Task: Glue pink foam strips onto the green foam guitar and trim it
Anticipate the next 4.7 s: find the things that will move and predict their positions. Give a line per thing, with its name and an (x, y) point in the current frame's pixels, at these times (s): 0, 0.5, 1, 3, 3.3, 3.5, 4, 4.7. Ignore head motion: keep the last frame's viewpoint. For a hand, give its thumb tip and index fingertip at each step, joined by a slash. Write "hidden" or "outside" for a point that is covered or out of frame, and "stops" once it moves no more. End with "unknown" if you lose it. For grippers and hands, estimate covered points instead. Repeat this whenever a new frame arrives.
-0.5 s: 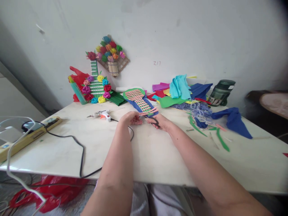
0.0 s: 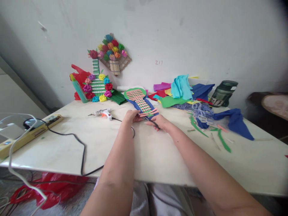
right hand: (144, 124)/(152, 125) (144, 126)/(150, 127) (147, 118)/(153, 122) (143, 116)/(147, 120) (143, 118)/(149, 121) (143, 119)/(149, 121) (143, 119)/(151, 121) (144, 117)/(148, 119)

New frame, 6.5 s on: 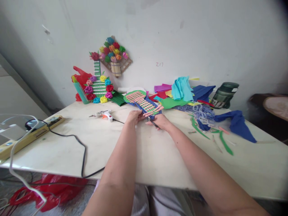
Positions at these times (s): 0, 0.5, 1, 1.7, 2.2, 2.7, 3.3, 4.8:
black-handled scissors: (152, 121) (154, 121) (177, 117) (155, 116) (152, 116) (151, 115) (149, 114) (147, 114)
right hand: (146, 124)/(152, 124) (146, 124)/(153, 124) (171, 119)/(174, 122) (150, 113)/(153, 120) (145, 111)/(149, 119) (144, 111)/(147, 117) (143, 109)/(148, 116) (141, 113)/(146, 115)

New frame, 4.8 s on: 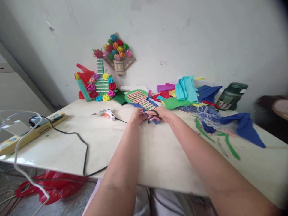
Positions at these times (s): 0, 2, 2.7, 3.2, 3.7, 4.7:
black-handled scissors: (150, 113) (150, 111) (149, 112) (147, 110) (147, 112) (145, 110)
right hand: (144, 113)/(149, 115) (145, 108)/(150, 113) (142, 107)/(148, 112) (139, 106)/(146, 112) (140, 110)/(147, 114) (139, 106)/(145, 113)

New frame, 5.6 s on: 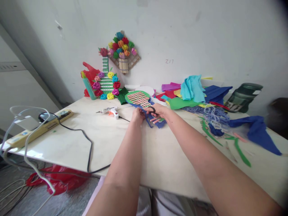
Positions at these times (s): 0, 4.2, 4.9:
black-handled scissors: (148, 111) (151, 108) (172, 90)
blue fabric offcut strip: (147, 119) (144, 116) (168, 104)
left hand: (142, 108)/(142, 108) (135, 108)/(138, 108) unknown
right hand: (141, 108)/(148, 113) (145, 109)/(150, 112) (166, 98)/(167, 95)

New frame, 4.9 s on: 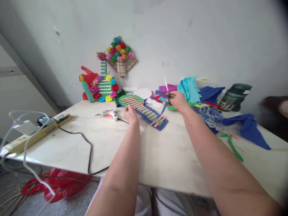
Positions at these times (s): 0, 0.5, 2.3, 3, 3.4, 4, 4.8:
black-handled scissors: (168, 92) (181, 106) hidden (167, 106) (164, 110) (161, 110) (162, 105)
blue fabric offcut strip: (165, 105) (182, 118) hidden hidden (180, 124) stops
right hand: (163, 99)/(164, 97) (183, 110)/(184, 109) unknown

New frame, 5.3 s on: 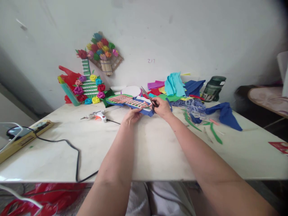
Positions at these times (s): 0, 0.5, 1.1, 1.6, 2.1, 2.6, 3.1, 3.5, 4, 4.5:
black-handled scissors: (150, 100) (152, 99) (155, 101) (166, 104) (166, 113) (163, 112) stops
left hand: (142, 109)/(138, 101) (141, 109)/(141, 103) (144, 108)/(143, 103) (147, 104)/(143, 99) stops
right hand: (152, 106)/(150, 101) (151, 107)/(150, 101) (153, 107)/(153, 101) (164, 108)/(161, 105) (167, 121)/(164, 117) (162, 118)/(160, 115) (163, 117)/(162, 114) (162, 116)/(160, 114) (161, 116)/(160, 113) (163, 115)/(162, 112)

